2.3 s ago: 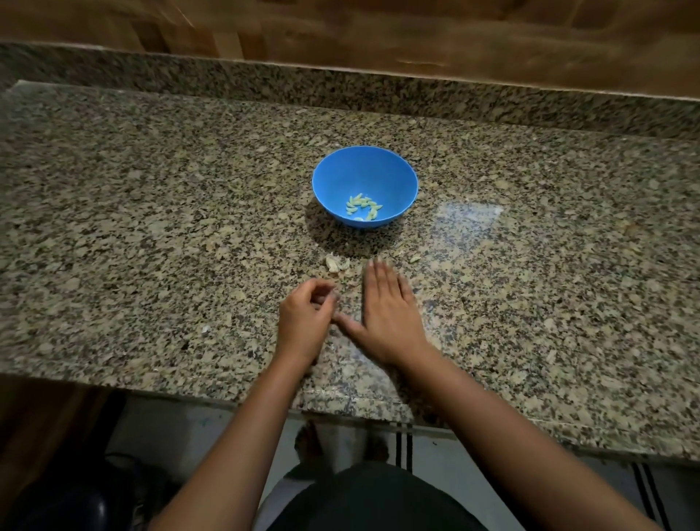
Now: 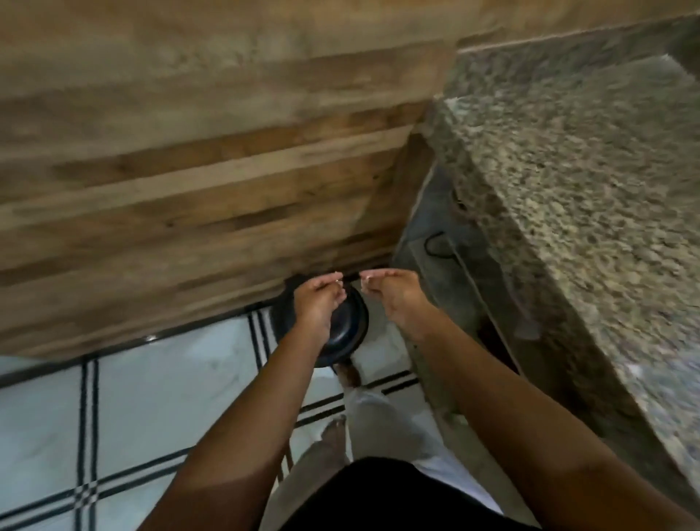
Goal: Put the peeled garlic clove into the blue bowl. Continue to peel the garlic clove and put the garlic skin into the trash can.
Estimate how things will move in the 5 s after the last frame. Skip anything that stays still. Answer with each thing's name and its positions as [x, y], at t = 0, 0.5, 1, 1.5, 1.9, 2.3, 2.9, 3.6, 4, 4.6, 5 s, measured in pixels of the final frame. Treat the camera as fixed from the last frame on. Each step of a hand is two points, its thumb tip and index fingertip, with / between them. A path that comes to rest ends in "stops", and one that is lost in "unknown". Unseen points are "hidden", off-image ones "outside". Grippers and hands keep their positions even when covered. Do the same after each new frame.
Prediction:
bits of garlic skin: [352, 284] [333, 290] hidden hidden hidden hidden hidden hidden hidden hidden hidden
left hand: [339, 285]/[342, 277] [330, 289]/[335, 284] [347, 233]/[353, 250] [550, 242]/[561, 248] outside outside outside outside outside outside outside
right hand: [368, 285]/[363, 281] [348, 283]/[339, 280] [358, 270]/[335, 262] [610, 272]/[602, 264] outside outside outside outside outside outside outside

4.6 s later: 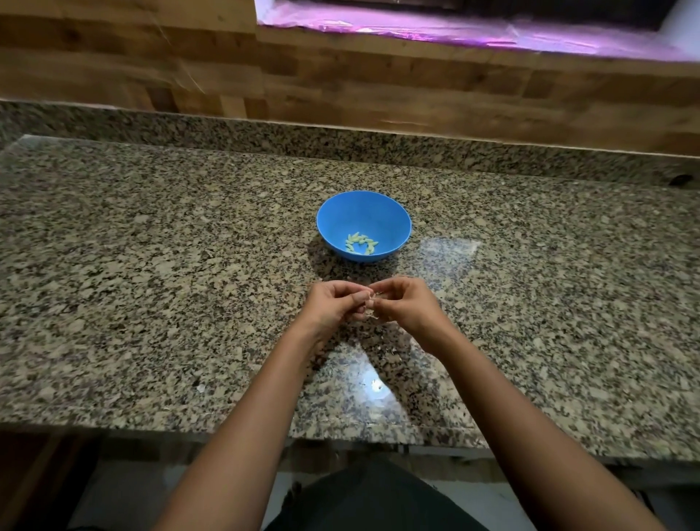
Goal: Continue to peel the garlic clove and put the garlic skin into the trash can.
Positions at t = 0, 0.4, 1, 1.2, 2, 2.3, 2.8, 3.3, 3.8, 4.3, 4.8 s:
garlic clove: [371, 301] [395, 314] [395, 318] [396, 319] [391, 299] [392, 298] [386, 304] [391, 305] [403, 306] [406, 303] [406, 290]
left hand: [367, 297]/[371, 294] [370, 308]/[376, 306] [366, 322]/[374, 317] [376, 313]/[379, 304] [389, 289]/[390, 304] [386, 287]/[386, 303] [380, 296]/[381, 312] [384, 297]/[384, 314] [381, 310]/[387, 302] [405, 300]/[405, 294] [404, 292]/[403, 285]
right hand: [372, 306]/[369, 298] [399, 315]/[392, 314] [399, 305]/[396, 311] [401, 313]/[398, 319] [394, 303]/[392, 309] [399, 301]/[392, 307] [397, 313]/[403, 320] [390, 306]/[389, 315] [404, 312]/[399, 311] [406, 302]/[404, 304] [406, 293]/[407, 295]

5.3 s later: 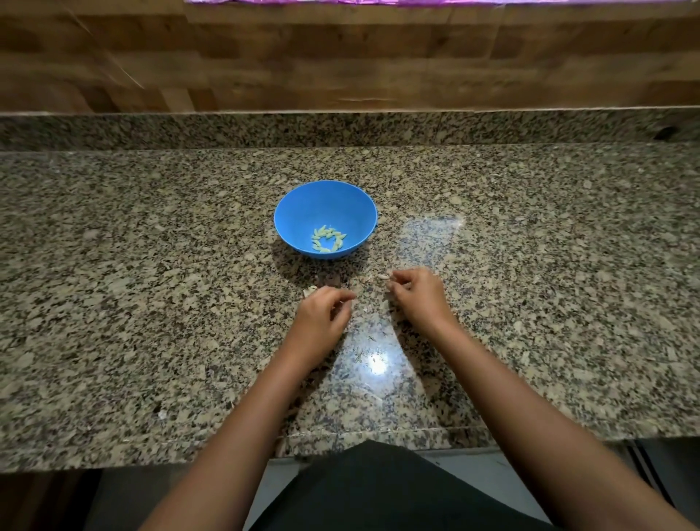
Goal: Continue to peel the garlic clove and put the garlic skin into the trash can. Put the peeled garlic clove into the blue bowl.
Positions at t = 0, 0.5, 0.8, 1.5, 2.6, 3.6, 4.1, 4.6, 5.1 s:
bits of garlic skin: hidden hidden hidden [377, 328] [264, 364] outside outside hidden hidden
left hand: [349, 301]/[354, 291] [328, 315]/[330, 293] [328, 322]/[329, 299] [374, 353]/[339, 306] [248, 371]/[238, 358] outside outside outside outside
right hand: [388, 282]/[387, 276] [333, 329]/[355, 285] [349, 341]/[375, 284] [386, 326]/[376, 320] [277, 365]/[273, 357] outside outside outside outside

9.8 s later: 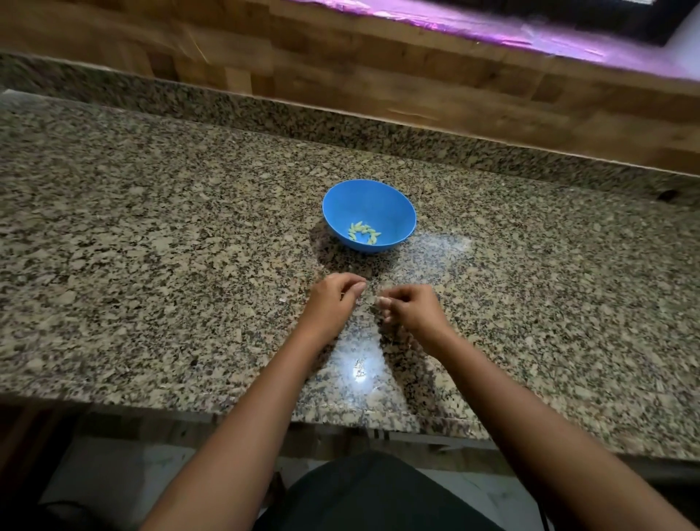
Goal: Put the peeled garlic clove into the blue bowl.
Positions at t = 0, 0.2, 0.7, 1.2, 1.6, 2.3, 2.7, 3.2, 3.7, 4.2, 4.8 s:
garlic clove: [381, 299] [375, 295] [384, 286] [384, 291] [389, 296] [394, 306] [386, 312] [389, 298] [391, 297] stops
left hand: [362, 281]/[365, 278] [377, 282]/[373, 293] [384, 277]/[384, 282] [386, 285]/[393, 298] [385, 285]/[388, 304] [387, 298]/[383, 310] [378, 303]/[380, 309] [382, 296]/[384, 295] [384, 295]/[383, 302] [386, 301]/[389, 292] [387, 297]/[394, 288]
right hand: [385, 302]/[379, 300] [377, 297]/[374, 295] [393, 294]/[391, 300] [393, 306]/[387, 310] [406, 309]/[397, 311] [403, 297]/[395, 305] [395, 314]/[383, 306] [392, 301]/[388, 299] [403, 299]/[397, 300] stops

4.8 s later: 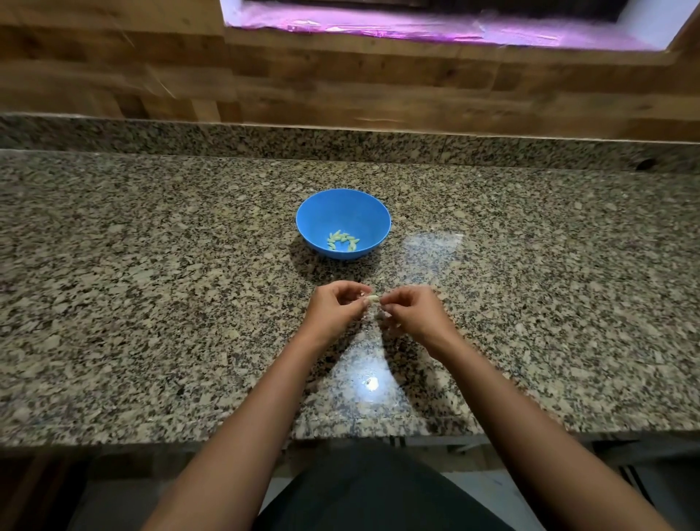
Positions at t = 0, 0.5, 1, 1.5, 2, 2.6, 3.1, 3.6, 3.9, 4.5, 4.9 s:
garlic clove: [374, 298] [375, 297] [382, 296] [385, 291] [384, 291] [389, 290] [395, 288] [397, 290] [396, 283] stops
bits of garlic skin: hidden hidden hidden hidden hidden hidden hidden [353, 300] [334, 318] [356, 334] [243, 371]
left hand: [368, 301]/[373, 292] [378, 302]/[374, 293] [380, 298]/[375, 298] [371, 292]/[367, 289] [382, 289]/[382, 289] [387, 288]/[388, 286] [387, 284]/[389, 284] [359, 300]/[359, 299] [340, 316]/[341, 314] [347, 330]/[349, 326] [227, 369]/[227, 368]
right hand: [387, 306]/[379, 305] [375, 299]/[371, 301] [381, 298]/[373, 299] [384, 297]/[375, 295] [384, 294]/[384, 292] [391, 292]/[391, 291] [399, 292]/[398, 285] [389, 291]/[394, 285] [355, 333]/[378, 294] [382, 351]/[373, 344] [256, 368]/[247, 363]

